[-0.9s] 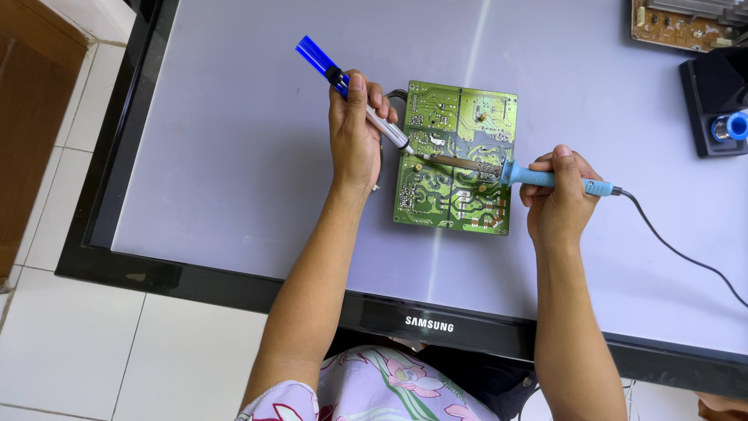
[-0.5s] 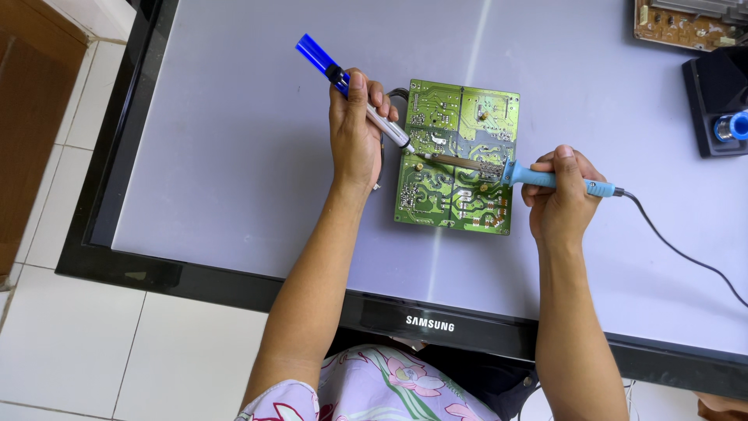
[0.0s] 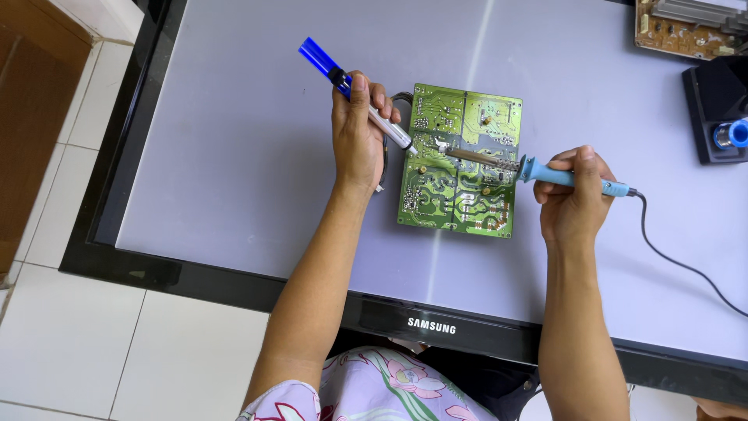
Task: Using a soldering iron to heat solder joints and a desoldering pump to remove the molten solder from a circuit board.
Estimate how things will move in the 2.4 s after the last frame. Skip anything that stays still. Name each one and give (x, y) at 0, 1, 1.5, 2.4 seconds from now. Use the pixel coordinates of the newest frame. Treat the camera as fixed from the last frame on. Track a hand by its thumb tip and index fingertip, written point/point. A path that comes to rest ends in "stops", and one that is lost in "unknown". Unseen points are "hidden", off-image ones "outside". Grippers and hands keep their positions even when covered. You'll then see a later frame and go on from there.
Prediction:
light blue soldering iron: (540, 172) (523, 173) (524, 174) (536, 176)
right hand: (586, 149)/(555, 170) (557, 149)/(540, 167) (558, 149)/(542, 166) (572, 151)/(555, 169)

